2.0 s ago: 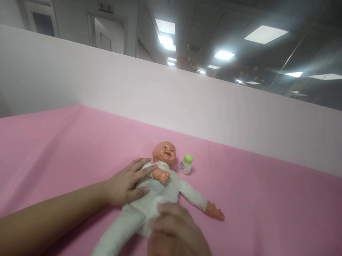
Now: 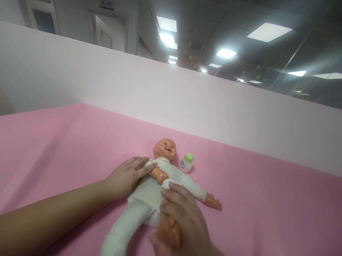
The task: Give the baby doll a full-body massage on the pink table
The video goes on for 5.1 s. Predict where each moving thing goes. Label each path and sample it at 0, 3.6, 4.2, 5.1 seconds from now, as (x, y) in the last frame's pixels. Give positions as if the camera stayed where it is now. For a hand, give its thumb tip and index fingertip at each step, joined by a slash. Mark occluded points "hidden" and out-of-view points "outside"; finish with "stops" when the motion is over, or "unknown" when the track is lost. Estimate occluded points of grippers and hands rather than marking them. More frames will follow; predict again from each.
baby doll in white suit: (156, 188) (158, 188) (160, 186) (146, 197)
left hand: (141, 176)/(156, 165) (128, 156)/(126, 148) (151, 179)/(153, 170) unknown
right hand: (151, 237)/(155, 221) outside/(155, 251) (171, 189)/(180, 169) (170, 217)/(172, 194)

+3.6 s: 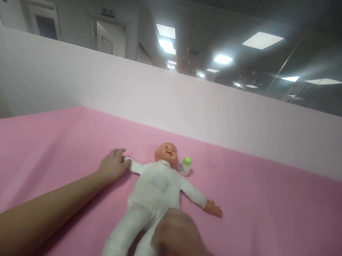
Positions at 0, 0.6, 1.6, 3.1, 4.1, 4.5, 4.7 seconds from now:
baby doll in white suit: (157, 191) (159, 189) (145, 199) (163, 194) (161, 184) stops
left hand: (128, 159)/(125, 151) (149, 182)/(151, 173) unknown
right hand: outside/(154, 253) (170, 191)/(178, 172) (168, 219)/(170, 196) (182, 197)/(177, 189) (186, 198)/(176, 189) (163, 206)/(178, 176) (162, 209)/(176, 175)

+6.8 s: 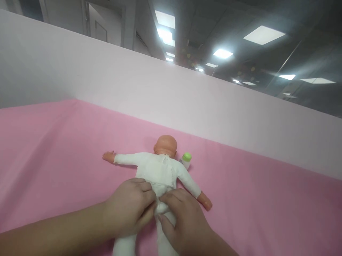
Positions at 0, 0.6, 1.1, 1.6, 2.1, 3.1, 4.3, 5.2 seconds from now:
baby doll in white suit: (157, 183) (159, 190) (159, 194) (158, 195) (157, 202) (158, 202) (159, 202) (157, 195)
left hand: (152, 208)/(150, 213) (153, 201)/(155, 208) (154, 203)/(153, 212) (154, 203)/(159, 202) (154, 201)/(158, 205) (156, 200)/(166, 189) (158, 199)/(160, 172) (155, 182)/(152, 184)
right hand: (164, 218)/(161, 210) (168, 213)/(163, 208) (165, 209)/(166, 215) (166, 212)/(161, 206) (166, 209)/(164, 205) (166, 205)/(164, 184) (165, 203)/(167, 178) (172, 194)/(171, 178)

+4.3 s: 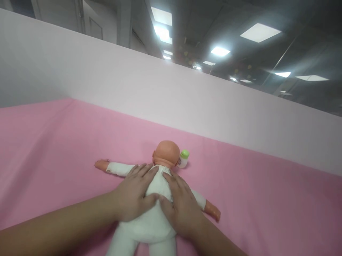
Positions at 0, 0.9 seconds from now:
baby doll in white suit: (157, 198) (156, 191)
left hand: (156, 195)/(158, 169) (153, 178)/(150, 180)
right hand: (163, 198)/(165, 175) (170, 189)/(169, 174)

